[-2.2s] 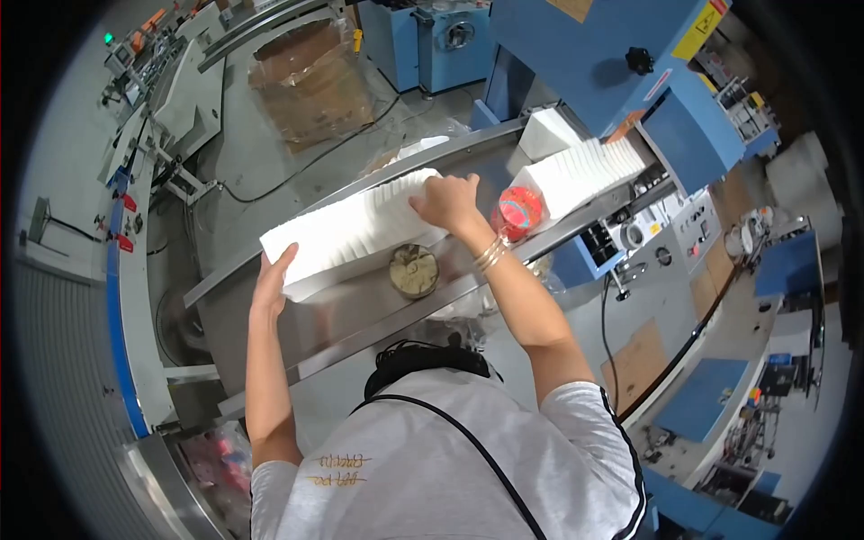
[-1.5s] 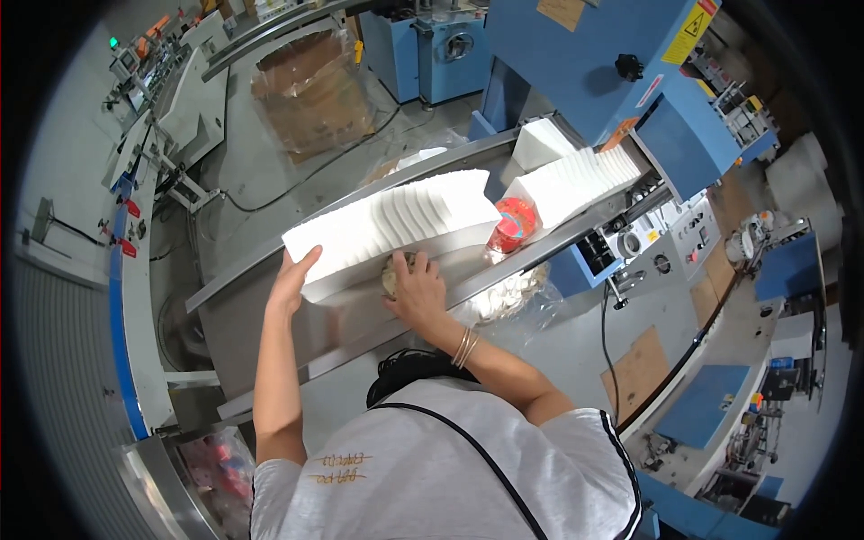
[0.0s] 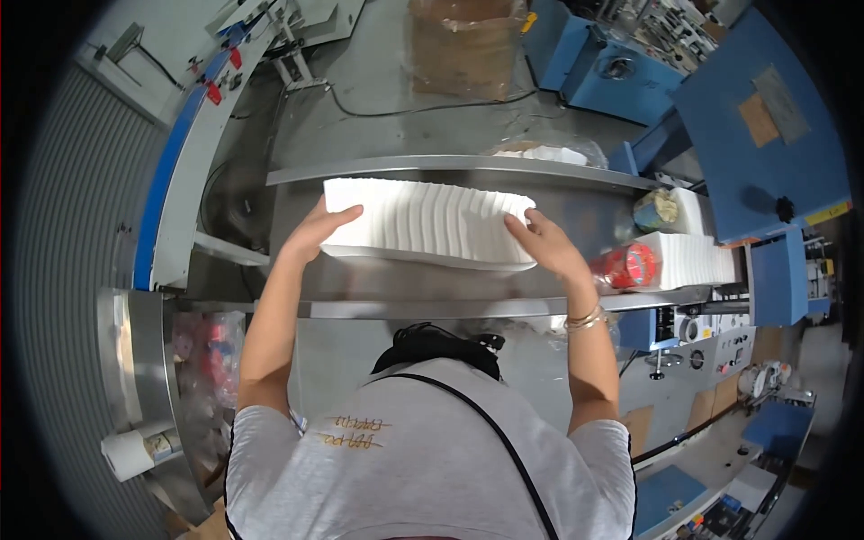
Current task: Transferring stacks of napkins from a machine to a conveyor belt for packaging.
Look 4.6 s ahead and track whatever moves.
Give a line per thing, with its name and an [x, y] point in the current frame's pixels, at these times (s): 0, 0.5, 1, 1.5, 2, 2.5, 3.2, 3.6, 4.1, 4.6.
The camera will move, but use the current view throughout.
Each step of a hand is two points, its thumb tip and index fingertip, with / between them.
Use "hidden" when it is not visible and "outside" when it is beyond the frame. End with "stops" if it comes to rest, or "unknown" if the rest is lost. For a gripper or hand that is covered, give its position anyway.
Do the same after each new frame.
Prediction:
long stack of white napkins: [427, 223] [420, 236] [370, 219] [162, 339] [149, 381] [140, 389] stops
small white napkin bundle: hidden hidden hidden hidden hidden hidden [109, 324] [139, 285] [126, 225] [126, 225]
small white napkin bundle: hidden hidden hidden hidden hidden hidden hidden hidden [63, 322] [112, 262]
left hand: [363, 209]/[345, 191] [349, 226]/[340, 219] [313, 235]/[308, 221] [154, 378]/[158, 368] [147, 412]/[153, 419] [143, 327]/[122, 347] [150, 338]/[138, 332] [150, 343]/[139, 344] [149, 340]/[139, 337] [150, 349]/[140, 348]
right hand: [507, 221]/[530, 230] [508, 234]/[512, 228] [449, 220]/[454, 191] [168, 304]/[167, 288] [145, 344]/[141, 342] [138, 330]/[151, 327] [147, 315]/[140, 319] [147, 269]/[158, 264] [152, 319]/[141, 325] [148, 248]/[138, 237]

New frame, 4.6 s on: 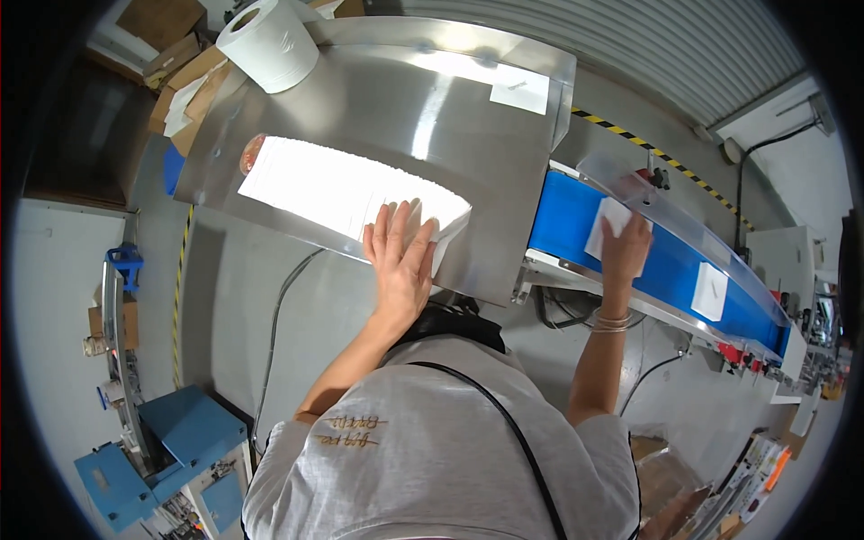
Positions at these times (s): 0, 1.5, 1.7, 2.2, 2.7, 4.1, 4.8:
long stack of white napkins: [354, 193] [339, 188] [340, 191] [332, 187] [324, 183] [320, 180] [317, 180]
small white napkin bundle: [614, 232] [755, 342] [755, 342] [755, 342] hidden hidden hidden
small white napkin bundle: hidden [458, 231] [566, 218] [769, 338] stops
small white napkin bundle: hidden hidden hidden [428, 223] [745, 320] stops
small white napkin bundle: hidden hidden hidden hidden [422, 206] [691, 282] [691, 282]
small white napkin bundle: hidden hidden hidden hidden hidden [578, 216] [715, 293]
left hand: [426, 247]/[432, 224] [416, 238]/[408, 210] [407, 237]/[409, 214] [411, 238]/[405, 206] [395, 232]/[404, 214] [376, 220]/[378, 198] [361, 212]/[360, 188]
right hand: [603, 221]/[628, 207] [480, 220]/[481, 202] [583, 210]/[592, 212] [455, 225]/[458, 195] [537, 218]/[558, 186] [598, 211]/[617, 210] [515, 196]/[519, 195]

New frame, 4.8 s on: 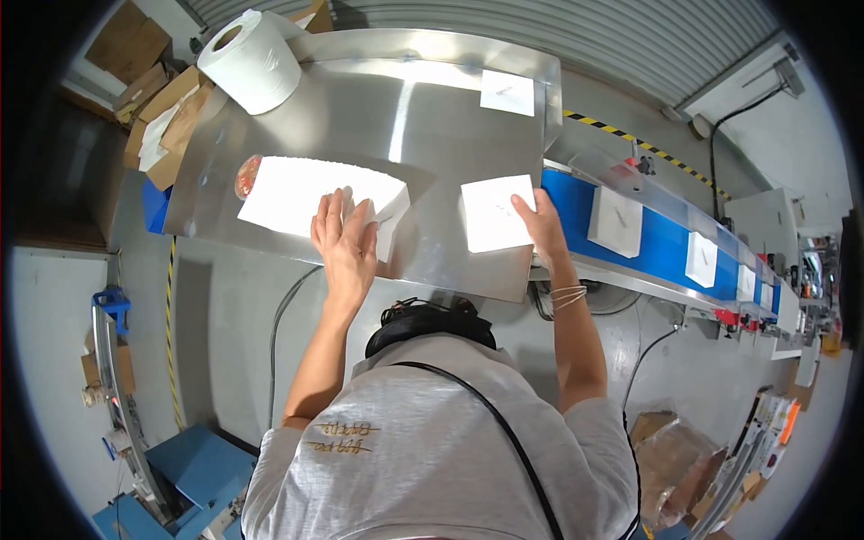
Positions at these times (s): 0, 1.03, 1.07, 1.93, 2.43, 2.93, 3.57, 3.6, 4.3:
long stack of white napkins: [321, 200] [311, 197] [309, 198] [306, 197] [298, 196] [300, 198] [298, 193] [296, 194] [287, 196]
small white napkin bundle: [497, 213] [728, 276] [728, 276] [728, 276] [728, 276] [728, 276] hidden hidden hidden
small white napkin bundle: hidden [388, 223] [405, 223] [679, 254] [679, 254] [679, 254] [679, 254] [679, 254] hidden
small white napkin bundle: hidden hidden hidden [410, 213] [696, 254] stops
small white napkin bundle: hidden hidden hidden hidden [339, 196] [489, 203] [634, 227] stops
small white napkin bundle: hidden hidden hidden hidden hidden hidden [354, 199] [358, 204] [607, 214]
left hand: [369, 229]/[366, 204] [375, 227]/[364, 203] [368, 226]/[358, 202] [359, 224]/[341, 198] [354, 222]/[354, 207] [339, 220]/[331, 198] [346, 220]/[339, 195] [346, 218]/[333, 190] [331, 220]/[332, 206]
right hand: [514, 197]/[516, 195] [433, 211]/[430, 190] [448, 205]/[446, 193] [447, 198]/[450, 188] [494, 200]/[506, 174] [517, 195]/[525, 191] [383, 212]/[380, 179] [381, 211]/[379, 180] [422, 210]/[420, 175]

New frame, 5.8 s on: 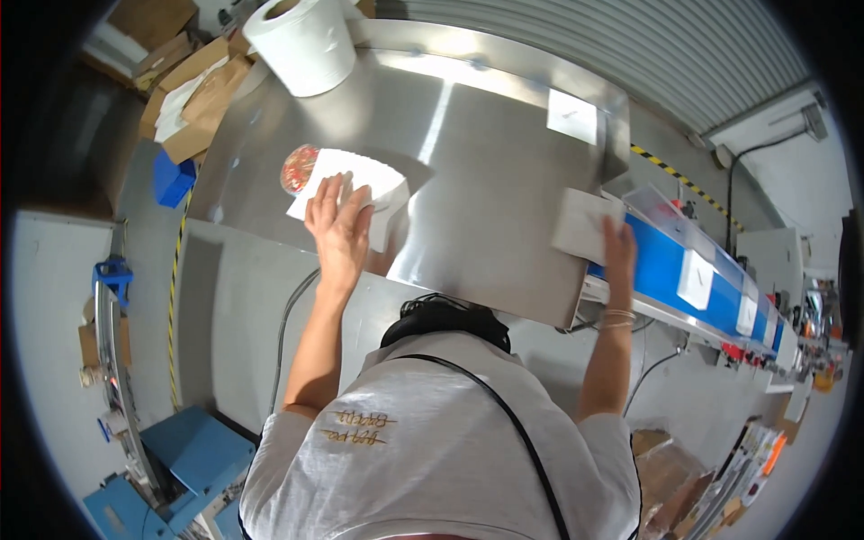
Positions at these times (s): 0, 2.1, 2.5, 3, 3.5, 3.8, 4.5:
long stack of white napkins: [351, 186] [342, 182] [322, 177] [357, 184] [594, 249] [606, 262] [607, 261]
small white napkin bundle: [587, 225] [763, 325] [763, 325] [763, 325] hidden hidden hidden
small white napkin bundle: hidden [620, 232] [673, 261] stops
small white napkin bundle: hidden hidden [375, 189] [458, 211] [587, 231] [771, 337] [771, 337]
left hand: [365, 211]/[365, 190] [345, 203]/[344, 180] [345, 210]/[353, 195] [339, 200]/[328, 173] [512, 250]/[527, 226] [526, 265]/[545, 246] [515, 254]/[530, 238]
right hand: [620, 230]/[609, 218] [629, 238]/[646, 231] [423, 205]/[424, 171] [470, 197]/[472, 196] [630, 234]/[627, 236] [631, 259]/[651, 240] [604, 248]/[602, 244]

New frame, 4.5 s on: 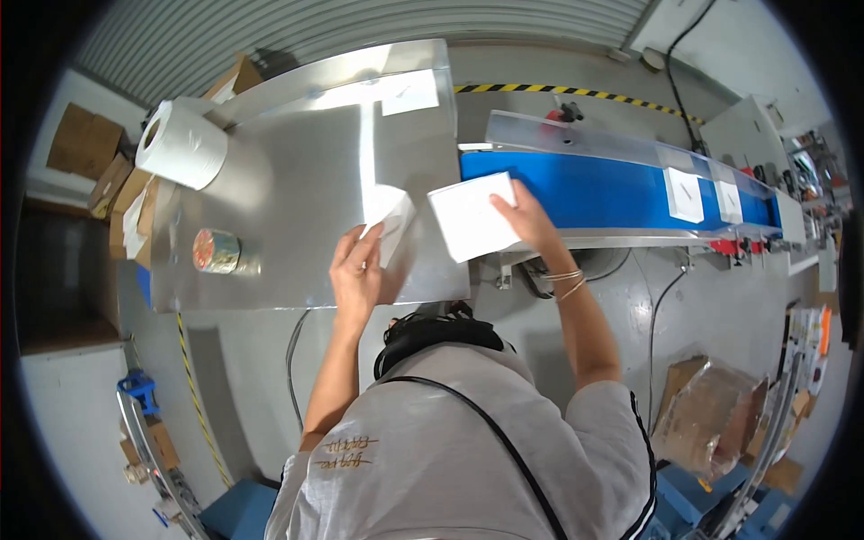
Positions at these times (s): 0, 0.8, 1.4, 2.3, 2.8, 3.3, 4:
long stack of white napkins: [390, 219] [511, 228] [674, 205] [674, 205] [674, 205] hidden hidden
small white napkin bundle: [475, 216] [734, 213] [734, 213] [734, 213] [734, 213] hidden hidden
left hand: [378, 246]/[383, 225] [459, 232]/[462, 202] [444, 241]/[442, 207] [459, 236]/[468, 213] [448, 262]/[459, 244] [401, 396]/[399, 392] [438, 501]/[441, 495]
right hand: [494, 200]/[496, 197] [504, 223]/[502, 201] [670, 209]/[680, 213] [429, 383]/[429, 384] [406, 440]/[406, 437] [362, 483]/[360, 478] [367, 472]/[367, 467]

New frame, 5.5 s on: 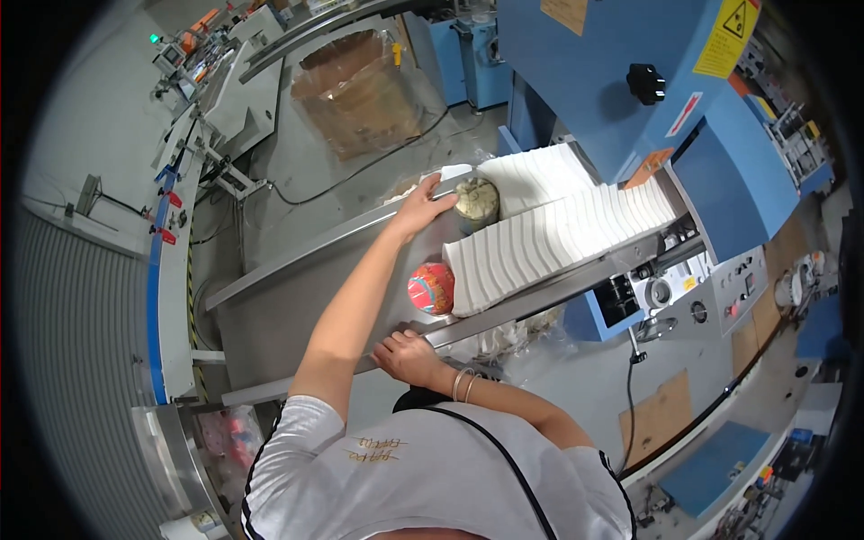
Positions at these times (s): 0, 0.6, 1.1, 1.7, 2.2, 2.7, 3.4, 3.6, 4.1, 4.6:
left hand: [454, 200]/[439, 179] [482, 214]/[452, 184] [404, 264]/[398, 251] [333, 291]/[337, 292] [357, 272]/[360, 267] [519, 250]/[537, 236] [532, 245]/[545, 230] [529, 231]/[550, 225] [511, 231]/[538, 234] [363, 268]/[375, 251]
right hand: [376, 360]/[385, 355] [378, 354]/[389, 353] [384, 326]/[395, 326] [387, 318]/[399, 322] [381, 343]/[397, 344] [359, 363]/[376, 359] [353, 366]/[368, 361] [353, 367]/[368, 359] [354, 363]/[369, 358] [371, 347]/[386, 350]

